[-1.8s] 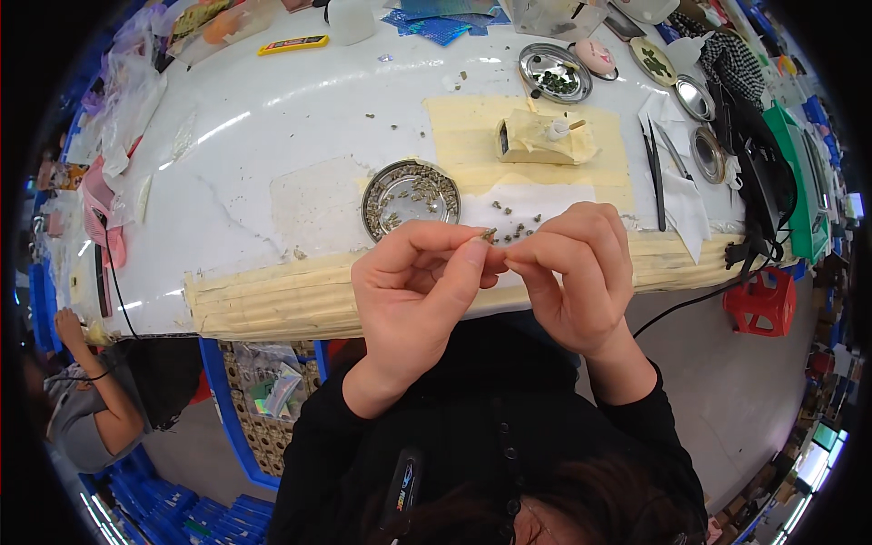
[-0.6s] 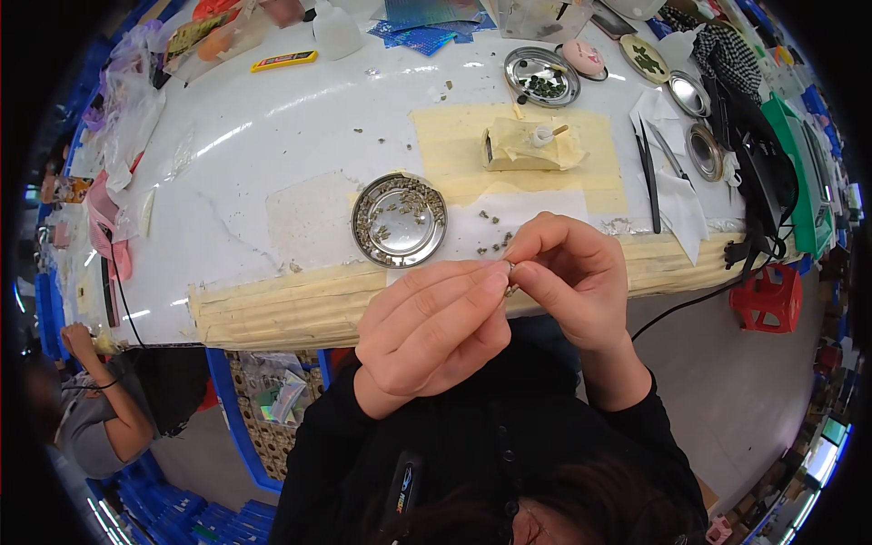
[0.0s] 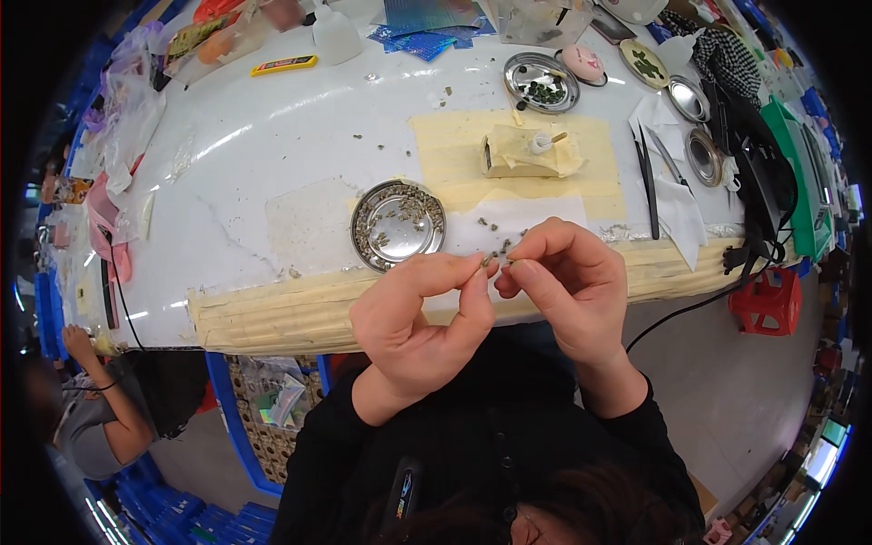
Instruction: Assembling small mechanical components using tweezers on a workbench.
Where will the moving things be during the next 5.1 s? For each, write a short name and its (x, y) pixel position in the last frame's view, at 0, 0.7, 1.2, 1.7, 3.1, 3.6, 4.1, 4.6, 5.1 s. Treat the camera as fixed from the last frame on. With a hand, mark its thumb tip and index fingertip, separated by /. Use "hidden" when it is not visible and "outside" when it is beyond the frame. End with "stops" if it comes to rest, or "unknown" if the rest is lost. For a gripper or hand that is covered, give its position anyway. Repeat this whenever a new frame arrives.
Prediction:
small metal component: (488, 260) (491, 245) (495, 254) (499, 260) (488, 230) (487, 231) (487, 232) (490, 230) (478, 224)
thin applicator needle: (557, 138) (557, 138) (557, 138) (557, 138) (546, 257) (521, 260) (514, 262) (517, 262) (571, 136)
left hand: (477, 275)/(470, 260) (482, 266)/(479, 243) (486, 272)/(484, 258) (490, 276)/(486, 267) (476, 253)/(474, 237) (475, 257)/(473, 238) (467, 248)/(473, 237) (471, 249)/(473, 236) (462, 244)/(463, 235)
right hand: (517, 271)/(512, 253) (499, 267)/(501, 258) (504, 256)/(508, 240) (507, 256)/(505, 243) (553, 259)/(552, 237) (520, 262)/(532, 245) (511, 263)/(527, 250) (513, 264)/(528, 250) (582, 133)/(590, 128)

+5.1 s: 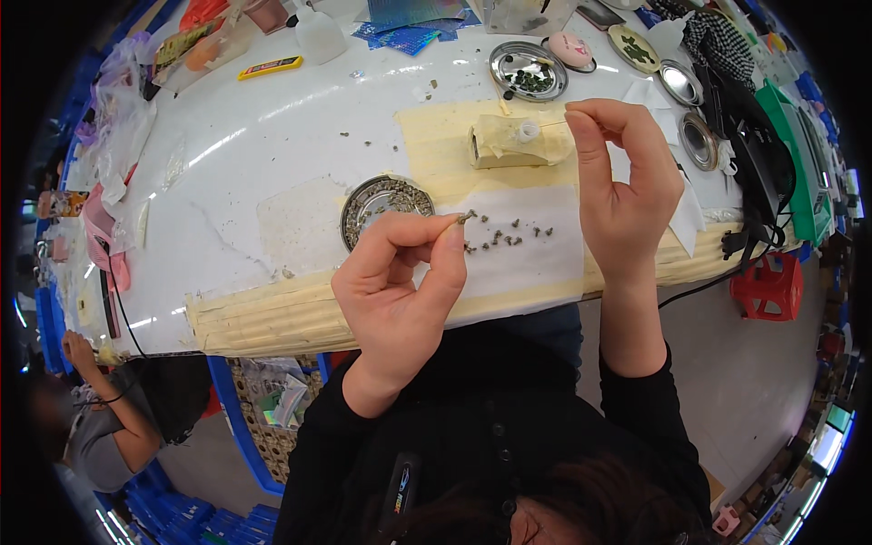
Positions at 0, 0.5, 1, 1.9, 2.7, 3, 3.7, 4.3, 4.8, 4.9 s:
small metal component: (466, 217) (454, 215) (463, 233) (475, 235) stops
thin applicator needle: (557, 123) (541, 135) stops
left hand: (451, 237)/(451, 228) (447, 236)/(442, 225) (455, 240)/(450, 226) (459, 246)/(456, 234) (461, 246)/(457, 234) (456, 246)/(452, 238) (458, 251)/(457, 235) stops
right hand: (569, 120)/(578, 114) (516, 204)/(526, 182) (479, 261)/(482, 250) (492, 244)/(504, 237) (490, 252)/(495, 233) (504, 270)/(491, 230) (504, 270)/(486, 233) (502, 271)/(487, 236) unknown

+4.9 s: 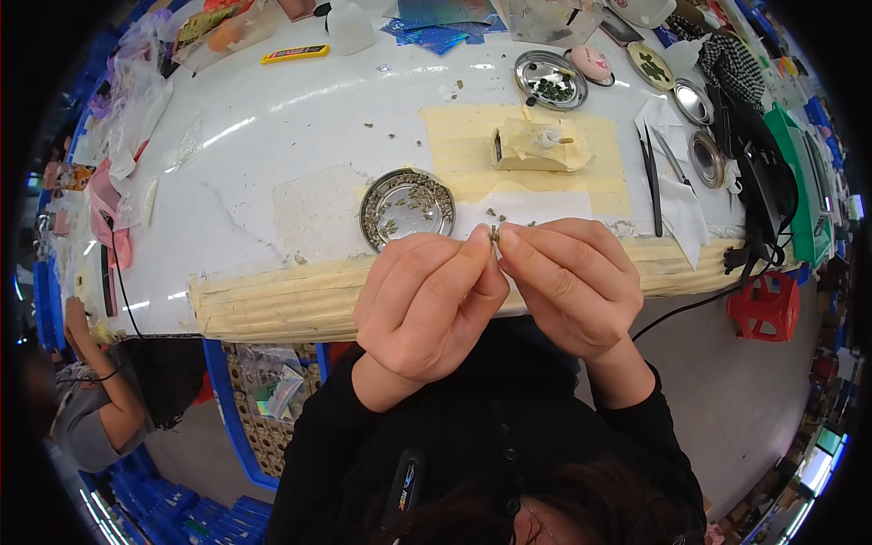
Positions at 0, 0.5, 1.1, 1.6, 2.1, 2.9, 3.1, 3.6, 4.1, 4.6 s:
small metal component: (493, 234) (495, 233) (493, 234) (495, 235) (494, 234) (510, 255) (511, 261) (515, 261) (513, 248) (511, 255)
left hand: (477, 248)/(481, 231) (475, 247)/(483, 228) (474, 247)/(482, 228) (474, 247)/(482, 228) (472, 242)/(480, 226) (486, 253)/(496, 263) (489, 261)/(495, 269) (494, 265)/(503, 271) (478, 236)/(512, 244) (478, 245)/(502, 250)

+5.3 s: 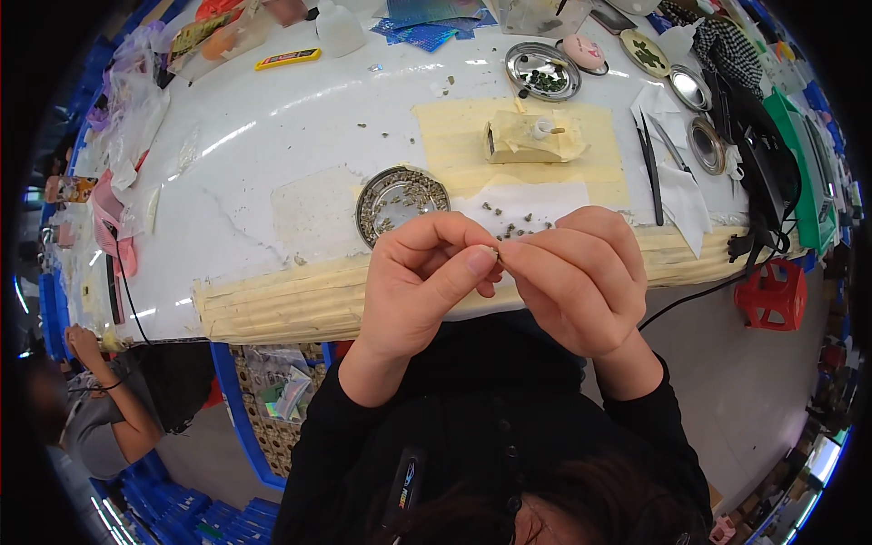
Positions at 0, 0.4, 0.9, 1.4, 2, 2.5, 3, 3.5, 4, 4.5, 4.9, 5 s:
small metal component: (497, 253) (497, 278) (492, 284) (492, 274) (497, 278) (494, 271) (498, 265) (506, 267) (537, 257) (532, 267) (540, 204) (536, 205)
left hand: (481, 255)/(489, 246) (488, 291)/(485, 268) (483, 296)/(477, 277) (477, 280)/(479, 266) (483, 278)/(485, 261) (479, 268)/(482, 255) (481, 262)/(485, 252) (481, 267)/(489, 252) (472, 273)/(472, 252) (473, 284)/(476, 267) (411, 250)/(405, 237) (402, 245)/(397, 232)
right hand: (518, 268)/(516, 241) (518, 283)/(509, 253) (519, 290)/(510, 265) (512, 275)/(517, 259) (511, 276)/(517, 259) (511, 278)/(513, 261) (511, 272)/(517, 256) (514, 266)/(523, 256) (547, 248)/(536, 246) (539, 262)/(543, 255) (551, 203)/(559, 197) (550, 202)/(558, 197)

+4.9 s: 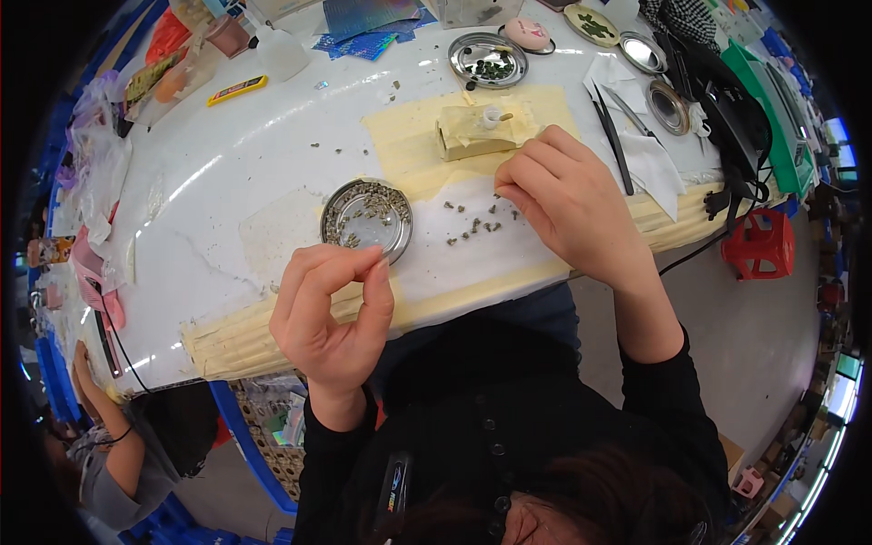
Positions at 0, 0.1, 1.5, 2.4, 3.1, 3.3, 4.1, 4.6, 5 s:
small metal component: hidden hidden hidden (454, 275) (464, 286) (462, 278) (477, 281) (490, 226) (520, 215)
left hand: (376, 263)/(366, 251) (366, 260)/(357, 248) (381, 227)/(372, 220) (436, 282)/(445, 265) (448, 292)/(454, 286) (447, 282)/(455, 272) (468, 286)/(473, 278) (350, 223)/(343, 218) (355, 225)/(349, 221)
right hand: (510, 191)/(517, 184) (509, 191)/(516, 185) (516, 222)/(516, 212) (472, 271)/(466, 261) (474, 285)/(473, 269) (470, 275)/(464, 259) (485, 272)/(480, 263) (515, 228)/(507, 221) (532, 215)/(524, 203)

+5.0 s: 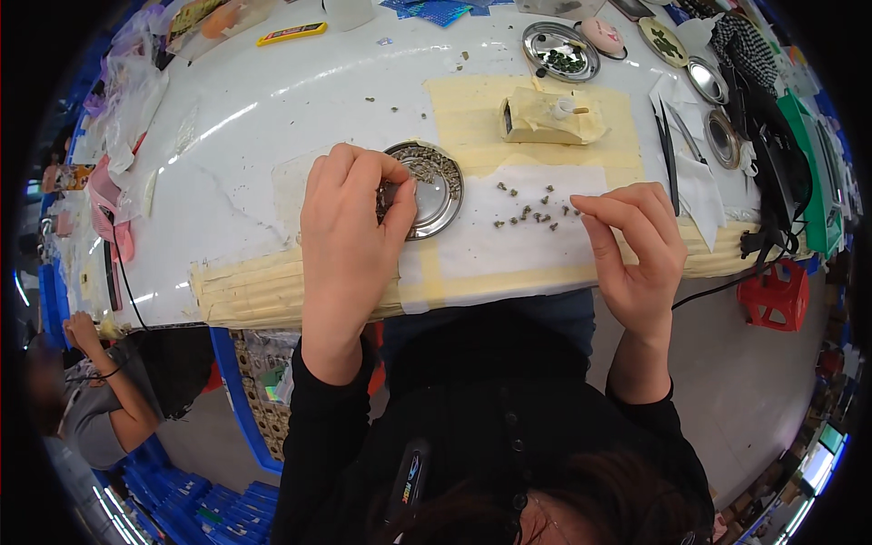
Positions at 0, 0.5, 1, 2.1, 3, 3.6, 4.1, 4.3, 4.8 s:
small metal component: hidden (480, 221) (504, 239) (501, 238) hidden hidden (517, 263) (521, 267) (518, 255)
left hand: (402, 187)/(397, 181) (456, 226)/(469, 195) (480, 242)/(493, 217) (486, 252)/(494, 234) (494, 258)/(504, 247) (505, 269)/(512, 252) (497, 264)/(507, 252) (506, 273)/(514, 264) (499, 258)/(509, 248)
right hand: (586, 214)/(582, 201) (527, 250)/(536, 229) (515, 249)/(530, 232) (520, 247)/(524, 227) (527, 251)/(531, 231) (536, 253)/(530, 240) (526, 269)/(520, 241) (522, 284)/(517, 255) (530, 258)/(534, 244)

